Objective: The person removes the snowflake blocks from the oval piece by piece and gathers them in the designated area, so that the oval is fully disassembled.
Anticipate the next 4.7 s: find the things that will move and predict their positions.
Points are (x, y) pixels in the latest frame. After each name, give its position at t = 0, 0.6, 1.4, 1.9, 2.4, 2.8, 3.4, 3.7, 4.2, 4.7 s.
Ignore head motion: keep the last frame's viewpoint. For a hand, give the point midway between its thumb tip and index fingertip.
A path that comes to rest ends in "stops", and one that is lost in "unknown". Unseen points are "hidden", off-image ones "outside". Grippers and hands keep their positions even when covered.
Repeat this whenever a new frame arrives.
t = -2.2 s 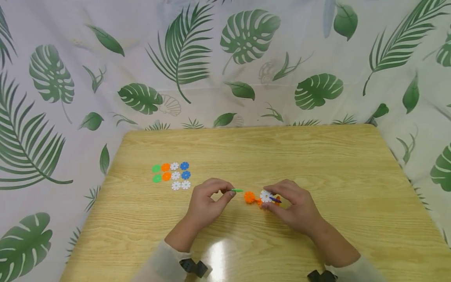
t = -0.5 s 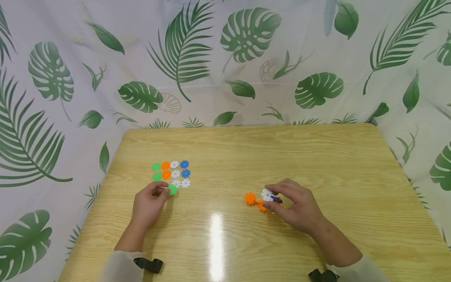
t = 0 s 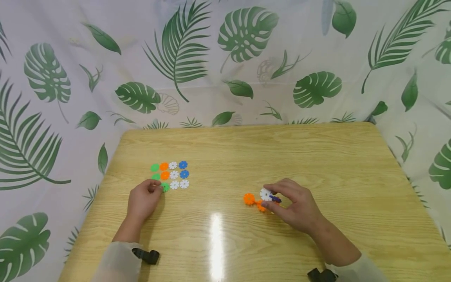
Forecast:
white snowflake block: (266, 193) (265, 193) (261, 194) (255, 197) (251, 194) (248, 195) (235, 189) (218, 185) (193, 184) (174, 184)
dark blue snowflake block: (276, 198) (274, 198) (272, 197) (266, 199) (261, 194) (256, 194) (261, 194) (272, 190) stops
yellow snowflake block: hidden hidden hidden hidden hidden (268, 203) (273, 203) (284, 199) stops
chain of orange snowflake blocks: (258, 203) (258, 203) (260, 210) (255, 208) (252, 214) (255, 230) (260, 234) (268, 230) stops
left hand: (174, 182) (174, 182) (213, 184) (246, 191) (252, 190) (249, 190) (237, 186) (222, 183) (200, 184) (182, 180)
right hand: (268, 192) (267, 192) (264, 192) (258, 194) (257, 193) (257, 191) (261, 191) (271, 187) stops

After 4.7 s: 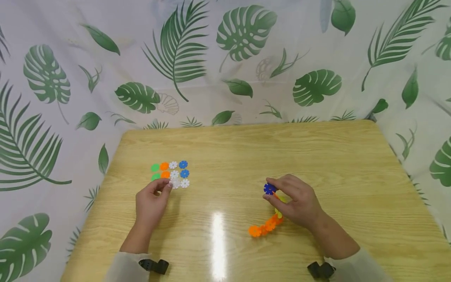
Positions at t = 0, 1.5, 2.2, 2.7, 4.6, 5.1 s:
white snowflake block: (174, 183) (156, 187) stops
dark blue snowflake block: (270, 189) (267, 190) (264, 191) (259, 190) hidden (213, 187)
orange snowflake block: hidden hidden hidden hidden (257, 193) (267, 191)
yellow snowflake block: (282, 198) (279, 199) (277, 199) (272, 198) (266, 196) (276, 196)
chain of orange snowflake blocks: (266, 229) (264, 231) (263, 231) (259, 226) (255, 210) (264, 206)
left hand: (183, 179) (164, 184) (181, 181) (209, 181) unknown
right hand: (269, 186) (266, 187) (265, 187) (261, 188) (260, 191) (267, 190)

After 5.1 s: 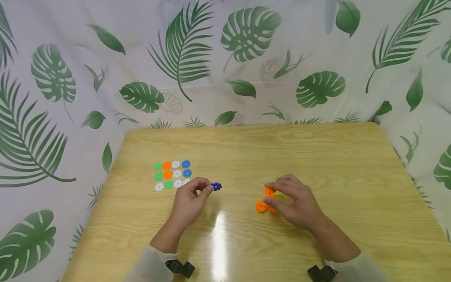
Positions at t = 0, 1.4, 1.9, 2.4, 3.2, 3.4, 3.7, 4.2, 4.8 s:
dark blue snowflake block: (216, 186) (188, 194) stops
orange snowflake block: (270, 192) (267, 194) (267, 194) (266, 195) (261, 195) (258, 197) (253, 201) (252, 203) (247, 205)
yellow snowflake block: (279, 197) (276, 198) (276, 199) (276, 199) (271, 200) (268, 201) (262, 203) (261, 205) (255, 209)
left hand: (221, 184) (196, 188) (195, 188) (195, 188) (224, 193) (237, 194) (252, 199) (254, 199) (250, 200)
right hand: (269, 191) (266, 192) (266, 193) (266, 192) (261, 194) (258, 195) (253, 199) (252, 199) (256, 207)

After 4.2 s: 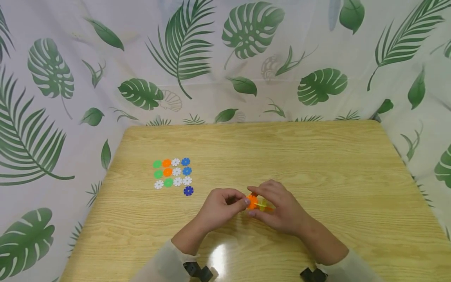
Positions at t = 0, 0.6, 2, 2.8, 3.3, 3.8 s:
orange snowflake block: (252, 201) (248, 203) (193, 195) (178, 194) stops
chain of orange snowflake blocks: (266, 208) (261, 203) (269, 200) (266, 199) stops
left hand: (254, 197) (250, 198) (200, 191) (186, 189) stops
right hand: (253, 198) (257, 206) (262, 202) stops

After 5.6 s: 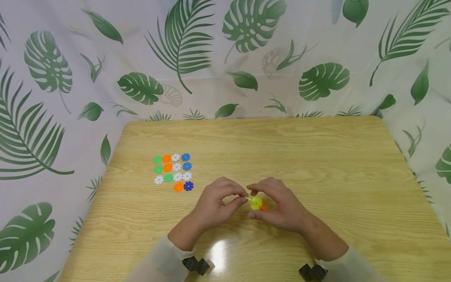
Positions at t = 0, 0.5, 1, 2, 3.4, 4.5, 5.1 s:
yellow snowflake block: (250, 200) (241, 190) (232, 186) (188, 186) (170, 187) hidden (170, 187)
yellow snowflake block: (256, 204) (256, 198) (259, 196) (260, 196) (261, 195) (260, 195) (255, 198)
left hand: (252, 194) (244, 187) (235, 184) (196, 182) (176, 182) (195, 180) (236, 189)

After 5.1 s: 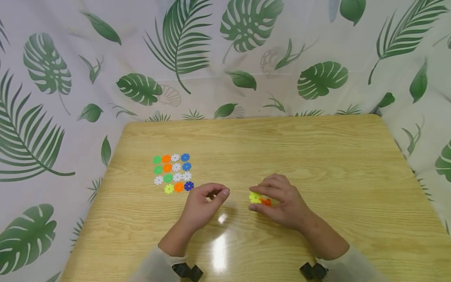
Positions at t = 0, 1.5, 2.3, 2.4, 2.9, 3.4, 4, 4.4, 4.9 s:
yellow snowflake block: (254, 197) (247, 201) (204, 189) (200, 188) (181, 187) (164, 190) (158, 192) (159, 190) (161, 189)
left hand: (236, 188) (247, 194) (209, 186) (206, 186) (188, 183) (172, 185) (166, 186) (166, 185) (170, 184)
right hand: (255, 195) (258, 203) (262, 199) (262, 200) (260, 200) stops

